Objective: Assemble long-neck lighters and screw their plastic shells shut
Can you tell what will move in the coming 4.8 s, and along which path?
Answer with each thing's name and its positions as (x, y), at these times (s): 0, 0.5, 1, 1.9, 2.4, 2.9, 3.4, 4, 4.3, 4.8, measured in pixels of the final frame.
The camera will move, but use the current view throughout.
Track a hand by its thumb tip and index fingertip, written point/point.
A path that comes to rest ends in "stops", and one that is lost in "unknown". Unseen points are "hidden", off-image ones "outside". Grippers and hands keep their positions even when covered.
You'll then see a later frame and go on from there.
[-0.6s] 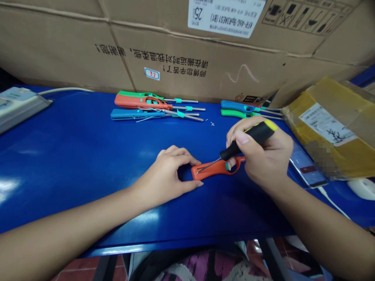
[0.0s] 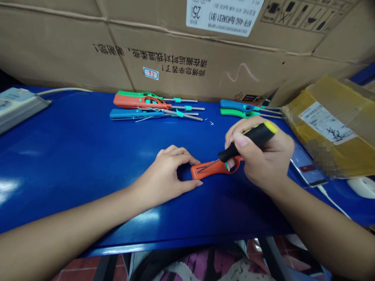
black and yellow screwdriver: (243, 142) (238, 145) (212, 148) (225, 151) (220, 144) (234, 156) (225, 146) (217, 151) (217, 153) (221, 158)
right hand: (231, 134)/(232, 144) (224, 139)/(228, 147) (210, 160)/(184, 122) (205, 160)/(196, 129) (215, 150)/(189, 109) (212, 163)/(205, 130) (231, 147)/(197, 99) (225, 158)/(188, 124) (220, 161)/(193, 134) (219, 158)/(198, 143)

